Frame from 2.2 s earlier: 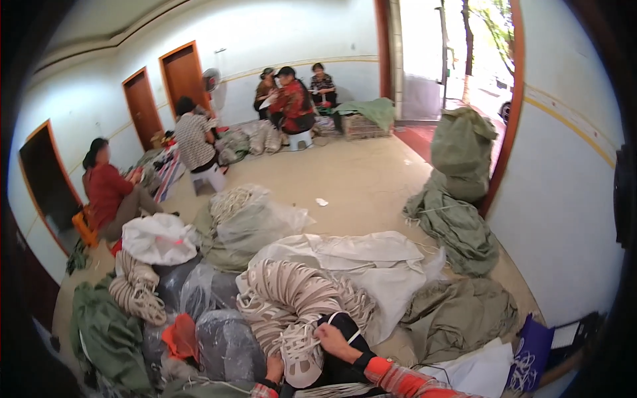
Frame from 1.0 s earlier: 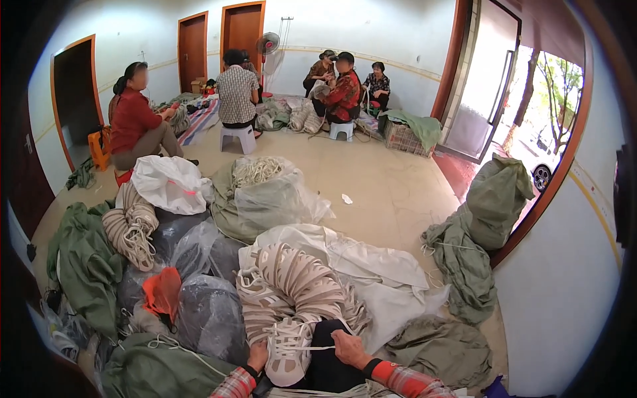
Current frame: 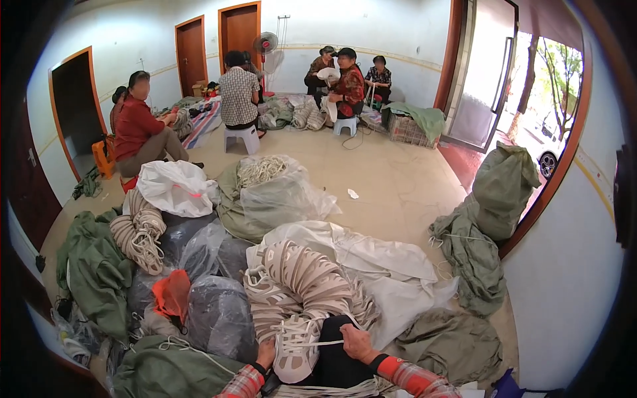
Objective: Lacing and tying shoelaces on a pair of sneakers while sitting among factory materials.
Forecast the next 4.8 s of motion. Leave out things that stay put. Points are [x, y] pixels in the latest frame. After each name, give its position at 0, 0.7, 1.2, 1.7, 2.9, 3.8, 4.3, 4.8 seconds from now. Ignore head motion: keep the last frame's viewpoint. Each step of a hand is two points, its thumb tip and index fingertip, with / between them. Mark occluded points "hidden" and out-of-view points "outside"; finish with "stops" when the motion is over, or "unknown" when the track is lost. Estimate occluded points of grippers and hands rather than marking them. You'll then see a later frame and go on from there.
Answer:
left hand: [273, 337]/[277, 342] [276, 338]/[277, 342] [276, 339]/[276, 341] [275, 341]/[276, 343] [299, 331]/[292, 315] [306, 390]/[317, 379] [318, 381]/[315, 377] [316, 381]/[316, 377]

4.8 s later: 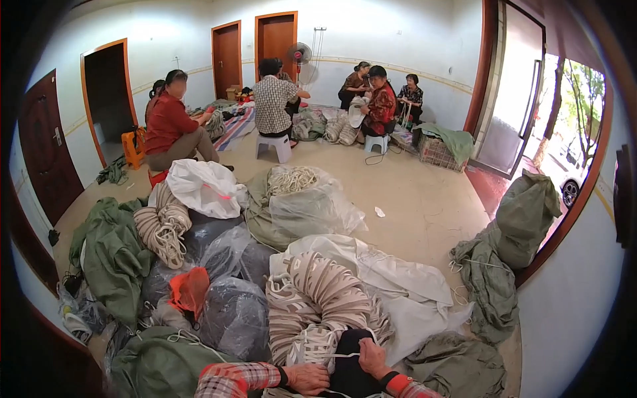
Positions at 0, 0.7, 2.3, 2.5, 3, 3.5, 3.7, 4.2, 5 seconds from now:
beige and white sneaker upper: [314, 351] [310, 354] [316, 350] [311, 352] [310, 358] [308, 354] [308, 354] [308, 363] [310, 363]
white flat shoelace: [328, 355] [326, 356] [340, 350] [334, 349] [379, 368] [323, 372] [328, 381] [322, 357] [320, 356]
left hand: [323, 391]/[323, 388] [324, 392]/[324, 388] [313, 395]/[312, 392] [296, 342]/[297, 336] [352, 372]/[346, 368] outside [325, 380]/[326, 377] [316, 349]/[317, 349] [317, 351]/[324, 352]
right hand: [361, 344]/[361, 344] [359, 343]/[360, 342] [375, 347]/[376, 344] [431, 332]/[431, 335] [487, 335]/[486, 338] [348, 339]/[347, 341] [340, 353]/[339, 354] [330, 354]/[330, 353] [332, 351]/[333, 355]

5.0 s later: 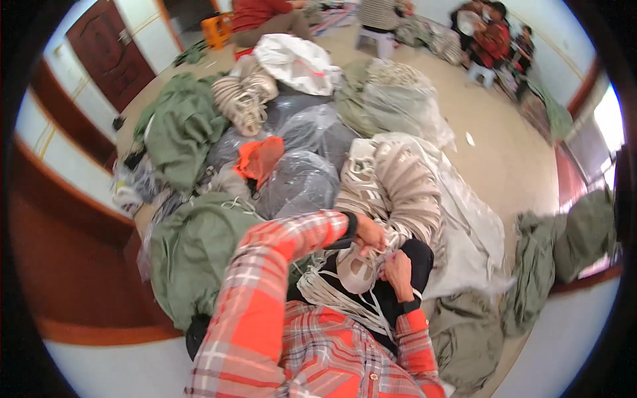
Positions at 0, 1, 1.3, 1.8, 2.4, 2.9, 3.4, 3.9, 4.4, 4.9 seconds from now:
beige and white sneaker upper: [362, 261] [378, 269] [364, 255] [368, 254] [372, 256] [365, 261] [364, 260] [369, 253] [359, 258] [368, 257]
white flat shoelace: [375, 257] [386, 281] [372, 237] [370, 232] [362, 236] [380, 248] [375, 246] [375, 238] [365, 241] [373, 241]
left hand: [375, 249]/[380, 254] [386, 244]/[382, 243] [351, 204]/[351, 198] [298, 166]/[299, 168] [307, 166]/[309, 161] [371, 245]/[373, 241] [364, 242]/[367, 236] [361, 219]/[355, 217] [349, 222]/[343, 225] [358, 230]/[353, 231]
right hand: [389, 256]/[387, 260] [388, 251]/[387, 252] [385, 250]/[389, 250] [392, 278]/[398, 277] [397, 251]/[397, 251] [391, 252]/[390, 249] [389, 253]/[390, 250] [393, 251]/[393, 252] [376, 257]/[378, 260] [377, 251]/[387, 255]

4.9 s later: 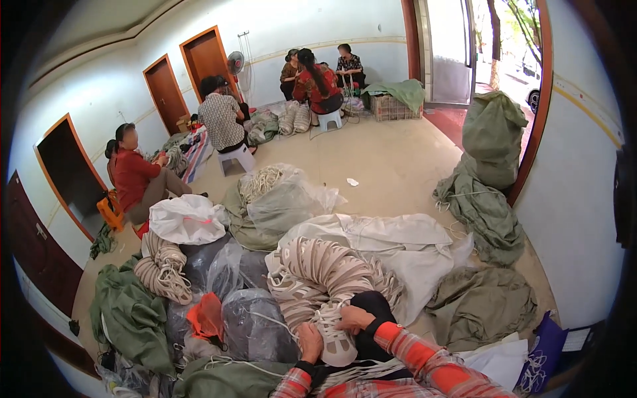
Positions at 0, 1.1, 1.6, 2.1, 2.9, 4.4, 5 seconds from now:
white flat shoelace: [328, 323] [279, 342] [272, 350] [259, 382] [324, 326] [323, 322] [331, 320]
left hand: [312, 324]/[310, 327] [208, 383]/[208, 387] [201, 369]/[198, 370] [231, 325]/[233, 325] [316, 324]/[314, 322] [320, 325]/[318, 329] [294, 334]/[297, 339]
right hand: [336, 328]/[347, 324] [304, 323]/[312, 327] [298, 338]/[307, 342] outside [329, 325]/[329, 327] [326, 326]/[326, 328] [371, 304]/[369, 297]

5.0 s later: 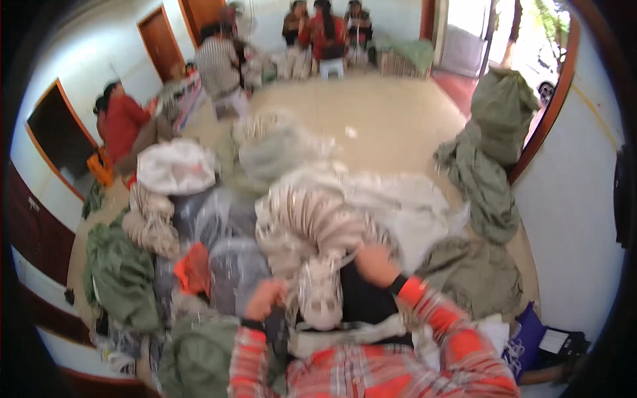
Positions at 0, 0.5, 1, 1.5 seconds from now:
white flat shoelace: [320, 274] [318, 273] [348, 268] [362, 268]
left hand: [281, 287]/[284, 293] [261, 272]/[262, 263] [301, 271]/[297, 257] [321, 276]/[324, 265]
right hand: [363, 259]/[362, 252] [395, 232]/[392, 232] [496, 212]/[494, 208] [519, 220]/[517, 218]

